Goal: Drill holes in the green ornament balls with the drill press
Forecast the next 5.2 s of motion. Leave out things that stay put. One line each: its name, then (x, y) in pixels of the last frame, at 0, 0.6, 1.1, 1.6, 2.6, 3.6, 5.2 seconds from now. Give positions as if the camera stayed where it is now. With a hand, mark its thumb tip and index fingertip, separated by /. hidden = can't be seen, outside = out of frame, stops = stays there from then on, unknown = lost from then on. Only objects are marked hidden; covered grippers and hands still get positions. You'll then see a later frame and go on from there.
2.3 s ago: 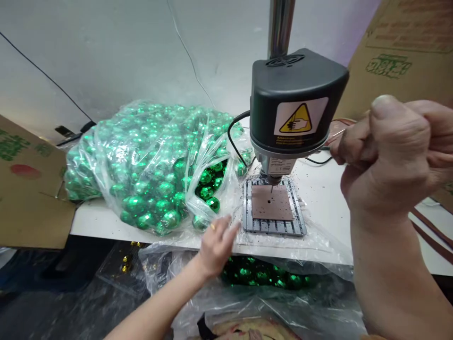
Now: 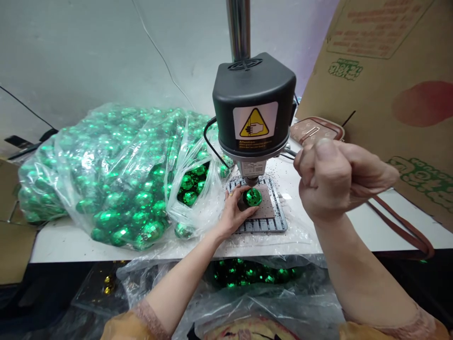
green faceted ornament ball: (253, 197) (253, 198) (252, 198) (237, 212) hidden hidden hidden
green faceted ornament ball: hidden hidden hidden hidden hidden (237, 189) (253, 198)
left hand: (258, 208)/(251, 190) (259, 208)/(251, 190) (258, 207)/(250, 190) (245, 218)/(233, 207) (190, 189)/(197, 182) (237, 185)/(236, 180) (259, 205)/(252, 187)
right hand: (316, 145)/(325, 186) (304, 172)/(327, 200) (315, 107)/(327, 157) (309, 84)/(319, 135) (318, 83)/(312, 134) (319, 84)/(321, 142) (324, 100)/(324, 159)

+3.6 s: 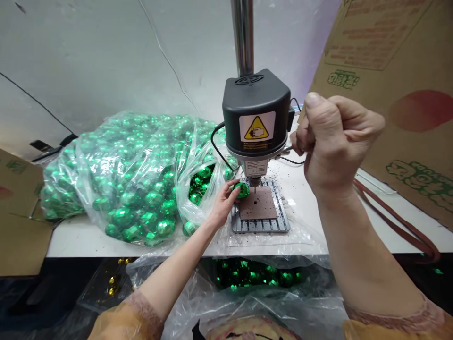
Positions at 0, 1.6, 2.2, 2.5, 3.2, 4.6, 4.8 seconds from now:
green faceted ornament ball: (241, 190) (256, 199) (256, 199) (256, 199) (255, 199) hidden hidden
left hand: (241, 186)/(240, 181) (262, 206)/(256, 189) (263, 207)/(256, 190) (263, 207)/(256, 190) (262, 207)/(255, 190) (242, 285)/(249, 267) (210, 205)/(219, 198)
right hand: (308, 96)/(313, 143) (312, 109)/(316, 157) (310, 151)/(321, 185) (306, 167)/(325, 194) unknown

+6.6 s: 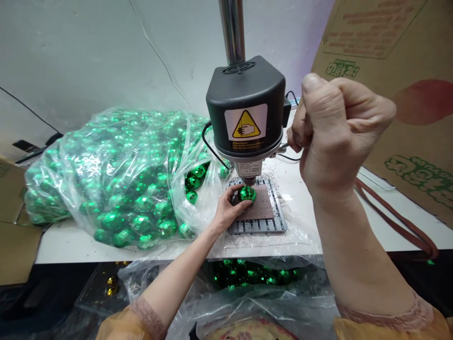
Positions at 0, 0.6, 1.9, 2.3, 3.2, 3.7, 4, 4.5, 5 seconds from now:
drill press feed lever: (285, 145) (284, 148) (286, 158) (285, 156) (281, 150) stops
green faceted ornament ball: hidden hidden hidden hidden hidden (225, 193) (237, 191) (248, 193) (250, 195)
left hand: (252, 201)/(244, 187) (259, 206)/(249, 190) (260, 207)/(249, 191) (260, 206)/(249, 190) (194, 199)/(195, 194) (221, 186)/(222, 185) (237, 189)/(231, 184) (252, 198)/(243, 185) (257, 204)/(248, 189)
right hand: (305, 79)/(317, 134) (309, 100)/(316, 154) (299, 178)/(320, 202) unknown

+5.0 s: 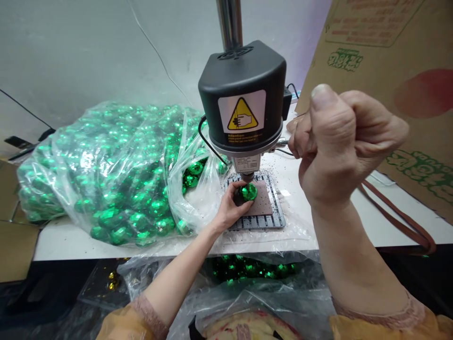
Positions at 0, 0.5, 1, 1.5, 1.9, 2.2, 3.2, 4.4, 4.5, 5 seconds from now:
green faceted ornament ball: (248, 192) (250, 194) (250, 194) (250, 195) (250, 195) (250, 222) hidden hidden hidden hidden
green faceted ornament ball: hidden hidden hidden hidden hidden hidden (204, 171) (244, 192) (246, 193) (250, 194)
left hand: (255, 201)/(246, 185) (257, 199)/(247, 186) (256, 200)/(248, 186) (256, 200)/(248, 187) (257, 199)/(247, 186) (259, 230)/(251, 216) (206, 163)/(204, 162) (250, 201)/(243, 183) (252, 201)/(246, 185) (257, 201)/(248, 186)
right hand: (320, 90)/(325, 150) (314, 105)/(320, 162) (311, 147)/(326, 183) (303, 169)/(321, 194) (311, 144)/(321, 182) (309, 84)/(325, 143) (316, 94)/(310, 153) (314, 99)/(321, 155) (313, 100)/(321, 154) (313, 105)/(320, 159)

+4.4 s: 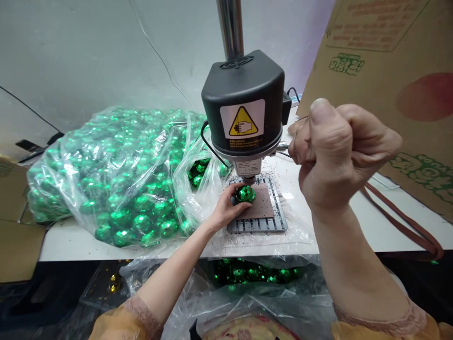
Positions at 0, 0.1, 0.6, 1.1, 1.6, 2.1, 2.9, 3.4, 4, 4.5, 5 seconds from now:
green faceted ornament ball: hidden hidden hidden hidden hidden hidden hidden (211, 182) (242, 194) (247, 196) (251, 197)
left hand: (252, 203)/(245, 185) (254, 203)/(247, 187) (259, 203)/(250, 188) (259, 203)/(250, 188) (259, 204)/(250, 189) (259, 203)/(249, 188) (200, 197)/(211, 186) (215, 187)/(208, 170) (244, 201)/(244, 187) (254, 201)/(247, 187) (259, 204)/(251, 189)
right hand: (311, 107)/(320, 159) (311, 108)/(320, 158) (310, 112)/(319, 163) (310, 151)/(321, 186) (305, 169)/(325, 196) unknown

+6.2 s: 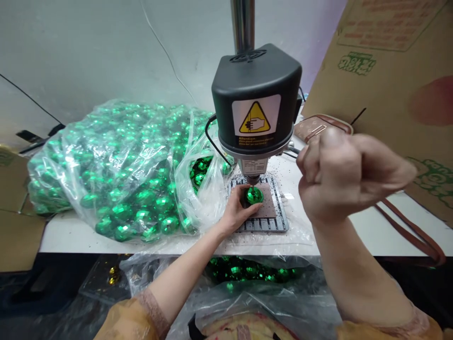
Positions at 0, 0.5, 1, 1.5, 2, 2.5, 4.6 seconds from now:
green faceted ornament ball: hidden hidden hidden (210, 177) (241, 188) (250, 192) (254, 196)
left hand: (262, 202)/(251, 187) (247, 293)/(249, 270) (197, 183)/(208, 178) (207, 165)/(213, 166) (245, 190)/(234, 181) (254, 199)/(246, 183) (261, 203)/(250, 188)
right hand: (325, 133)/(328, 180) (327, 96)/(328, 153) (328, 100)/(318, 155) (333, 98)/(325, 158) (334, 99)/(327, 158) (336, 99)/(334, 158) (323, 139)/(331, 183)

